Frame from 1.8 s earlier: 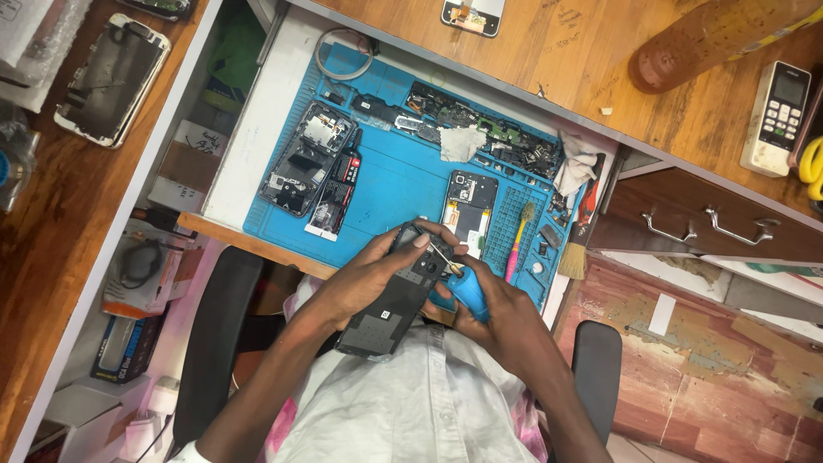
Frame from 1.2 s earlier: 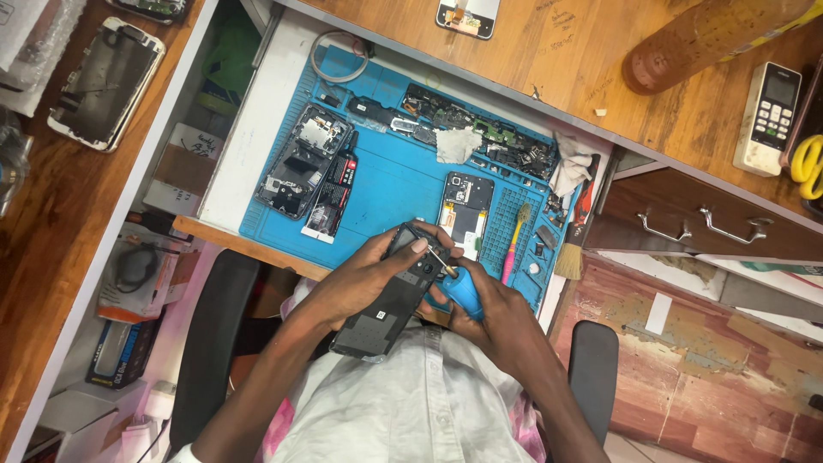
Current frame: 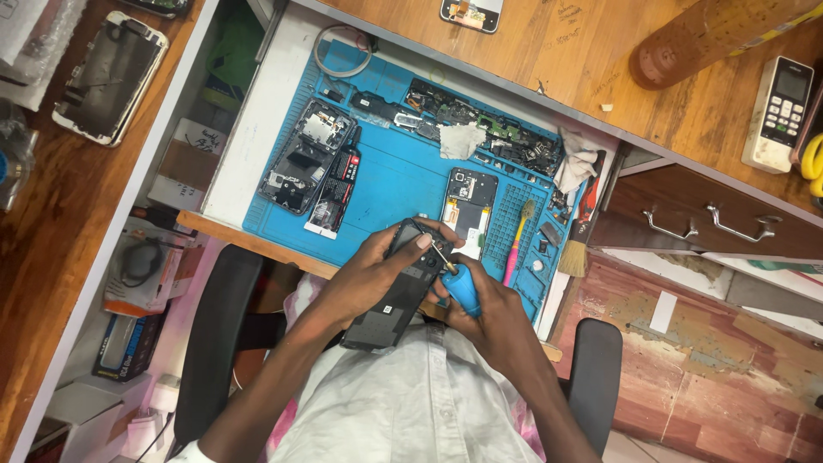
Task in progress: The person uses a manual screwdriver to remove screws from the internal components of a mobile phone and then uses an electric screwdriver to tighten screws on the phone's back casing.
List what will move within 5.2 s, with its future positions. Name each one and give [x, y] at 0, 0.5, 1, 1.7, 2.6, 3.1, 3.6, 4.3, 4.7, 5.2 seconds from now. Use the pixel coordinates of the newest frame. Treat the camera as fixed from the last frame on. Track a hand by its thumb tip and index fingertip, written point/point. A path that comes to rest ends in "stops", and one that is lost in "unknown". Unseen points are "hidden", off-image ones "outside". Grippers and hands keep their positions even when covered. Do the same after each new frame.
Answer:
black phone back cover: [397, 287] [398, 287] [396, 288] [398, 288] [389, 291] [389, 294] [387, 289] [378, 289] stops
blue electric screwdriver: [460, 286] [459, 287] [457, 288] [462, 287] [456, 293] [478, 282] stops
right hand: [449, 307]/[455, 256] [444, 307]/[456, 256] [441, 306]/[450, 255] [450, 308]/[458, 255] [442, 314]/[451, 259] [460, 298]/[469, 260] [472, 313]/[477, 255] [473, 307]/[476, 256] stops

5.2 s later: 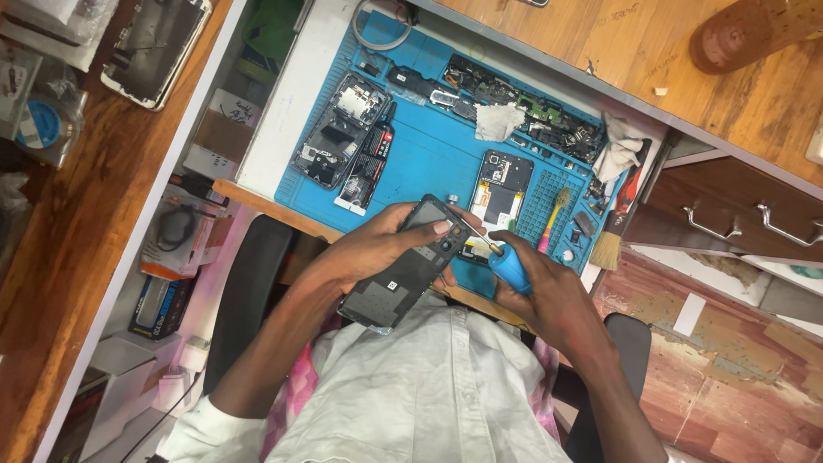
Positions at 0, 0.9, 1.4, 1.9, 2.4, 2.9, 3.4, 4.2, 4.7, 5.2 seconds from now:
black phone back cover: [404, 262] [400, 256] [397, 259] [398, 256] [407, 253] [430, 260] [436, 267] [440, 270] [431, 269] [427, 275]
blue electric screwdriver: [508, 266] [519, 273] [527, 276] [558, 275] [526, 289] [498, 295] [488, 295] [490, 298] [492, 294] [514, 285]
left hand: [452, 226]/[474, 227] [441, 217]/[463, 217] [444, 225]/[466, 224] [443, 216]/[468, 204] [446, 210]/[468, 204] [464, 224]/[480, 194] [478, 235]/[485, 202] [475, 233]/[480, 216] [471, 236]/[477, 225] [474, 248]/[485, 210]
right hand: [495, 289]/[503, 236] [507, 295]/[510, 240] [513, 300]/[515, 242] [539, 295]/[542, 229] [511, 310]/[513, 249] [477, 303]/[491, 252] [473, 304]/[483, 257] [472, 305]/[484, 258] [472, 301]/[485, 254] [489, 297]/[505, 243]

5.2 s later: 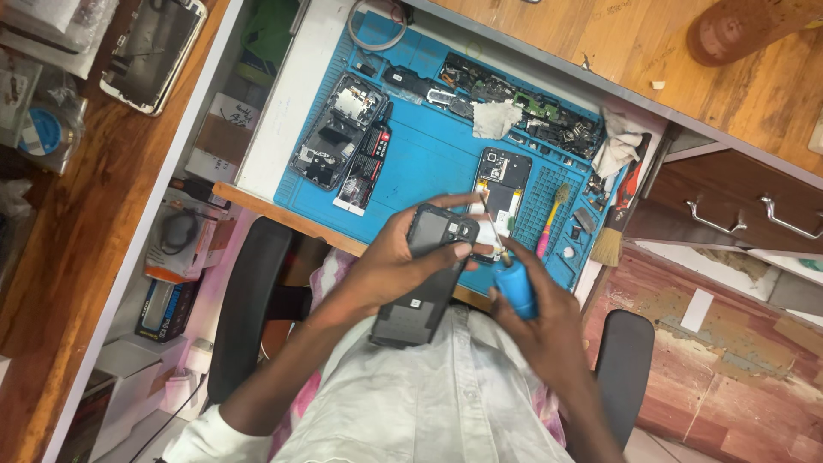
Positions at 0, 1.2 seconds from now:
black phone back cover: [424, 277] [402, 281]
left hand: [471, 249]/[482, 211] [457, 252]/[475, 242]
right hand: [488, 297]/[503, 244] [504, 313]/[508, 248]

